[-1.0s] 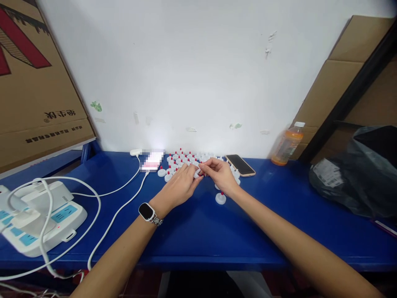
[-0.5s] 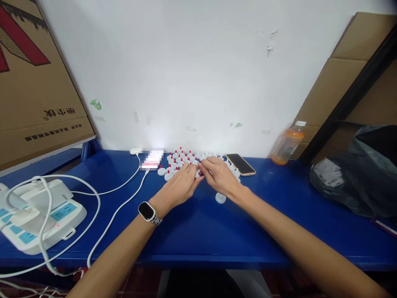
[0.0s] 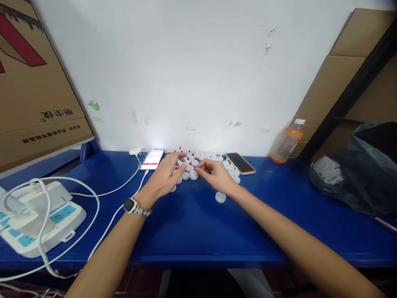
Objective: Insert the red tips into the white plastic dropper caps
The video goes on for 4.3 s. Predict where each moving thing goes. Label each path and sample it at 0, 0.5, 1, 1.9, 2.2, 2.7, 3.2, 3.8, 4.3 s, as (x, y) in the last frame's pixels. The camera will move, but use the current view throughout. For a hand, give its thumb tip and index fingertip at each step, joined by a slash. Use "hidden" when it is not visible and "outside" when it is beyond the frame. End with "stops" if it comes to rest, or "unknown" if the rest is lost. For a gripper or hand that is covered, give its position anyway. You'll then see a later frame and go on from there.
white plastic dropper cap: hidden hidden (187, 173) (199, 166) (196, 170) (200, 171) (201, 173) (205, 172) (204, 173)
left hand: (187, 165)/(188, 158) (191, 168)/(192, 169) (192, 177)/(192, 177) (202, 171)/(202, 163) (200, 173)/(200, 169) (203, 175)/(204, 170) (205, 178)/(204, 175) (208, 176)/(206, 176) (209, 178)/(206, 176)
right hand: (196, 168)/(196, 171) (201, 174)/(204, 174) (216, 182)/(217, 177) (204, 160)/(202, 164) (205, 172)/(207, 171) (208, 167)/(209, 166) (207, 168)/(203, 169) (208, 165)/(212, 174) (207, 166)/(209, 175)

